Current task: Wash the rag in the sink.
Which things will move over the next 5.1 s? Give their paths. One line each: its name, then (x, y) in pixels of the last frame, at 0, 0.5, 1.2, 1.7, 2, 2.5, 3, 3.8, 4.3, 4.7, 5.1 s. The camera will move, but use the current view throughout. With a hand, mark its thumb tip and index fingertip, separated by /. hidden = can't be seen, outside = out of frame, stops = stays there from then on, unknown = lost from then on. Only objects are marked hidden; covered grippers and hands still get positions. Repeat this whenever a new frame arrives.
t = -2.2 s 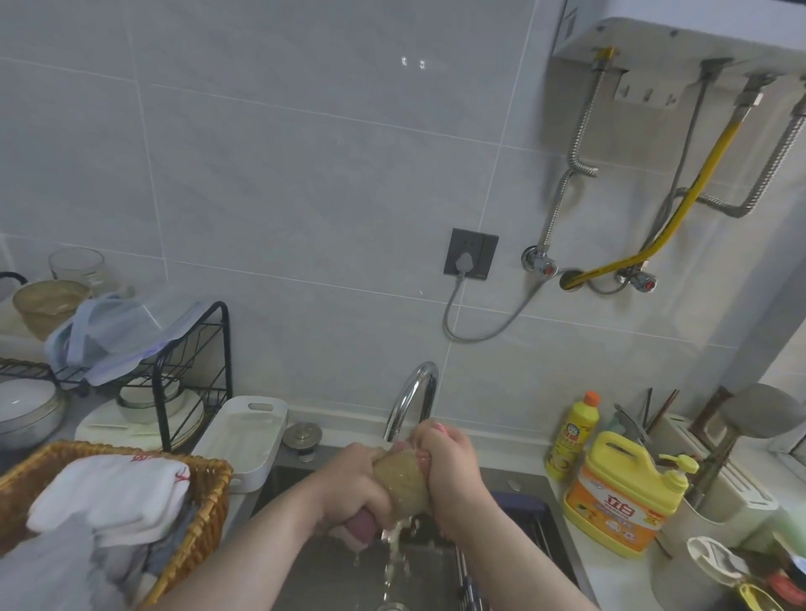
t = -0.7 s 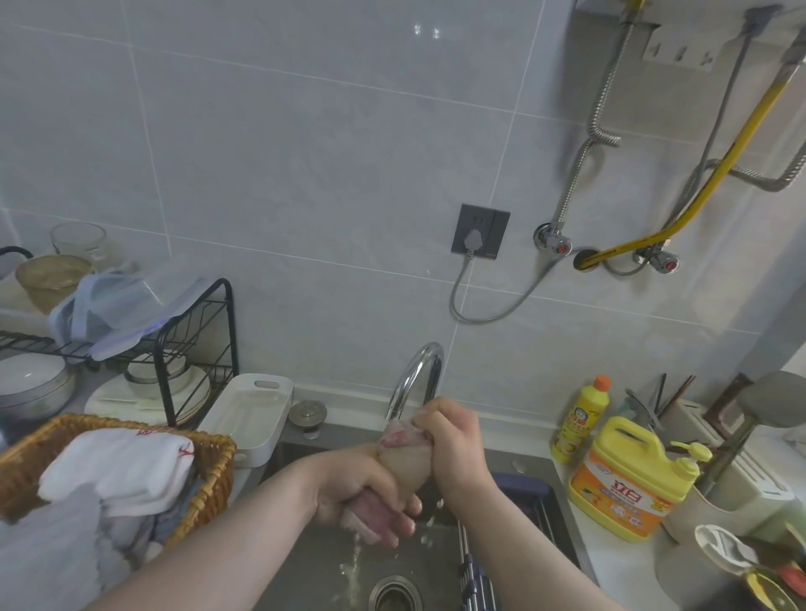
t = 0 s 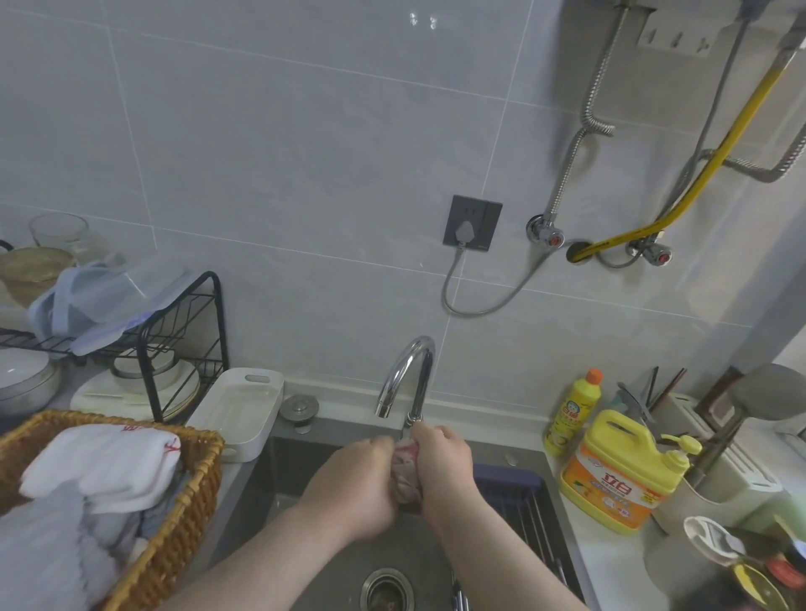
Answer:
pink and beige striped rag: (405, 469) (396, 469) (405, 459) (394, 467) (397, 458) (410, 480) (404, 478) (401, 467) (398, 448) (395, 472) (396, 484)
left hand: (388, 478)/(390, 457) (386, 520)/(400, 501) (386, 476)/(386, 450) (384, 522)/(392, 513) (393, 514)/(399, 502) (349, 483)/(368, 478) (402, 489)/(395, 484) (391, 522)/(404, 498) (374, 444)/(366, 410) (377, 434)/(389, 414) (381, 440)/(391, 413)
right hand: (413, 439)/(418, 442) (411, 438)/(413, 440) (405, 402)/(389, 433) (410, 438)/(413, 434) (408, 424)/(403, 427) (426, 409)/(386, 460) (421, 442)/(409, 437) (420, 433)/(402, 435) (428, 421)/(431, 404) (416, 456)/(410, 428) (416, 424)/(415, 433)

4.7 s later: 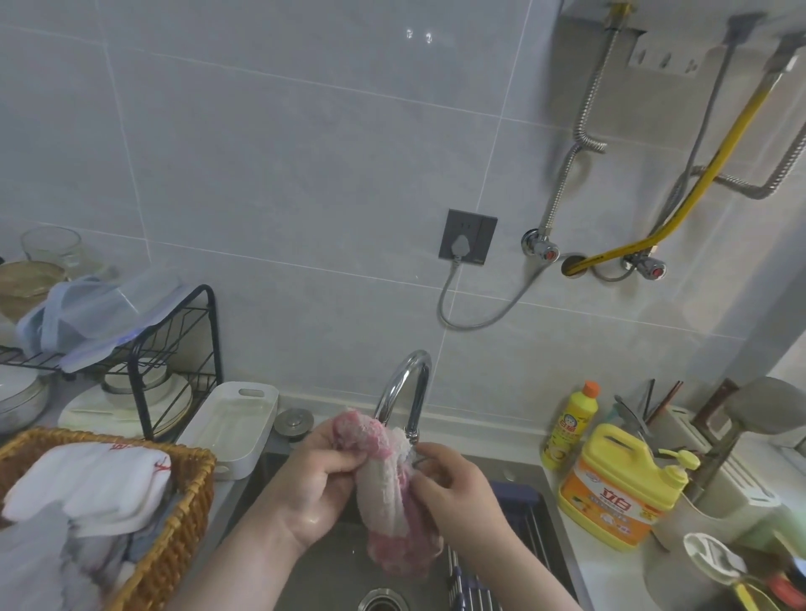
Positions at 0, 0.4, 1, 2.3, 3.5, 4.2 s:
pink and beige striped rag: (390, 494) (391, 508) (401, 522) outside outside outside
left hand: (372, 455)/(384, 434) (377, 462)/(387, 433) (404, 491)/(409, 466) outside outside outside
right hand: (412, 477)/(406, 447) (412, 444)/(411, 454) (426, 395)/(431, 398) outside outside outside

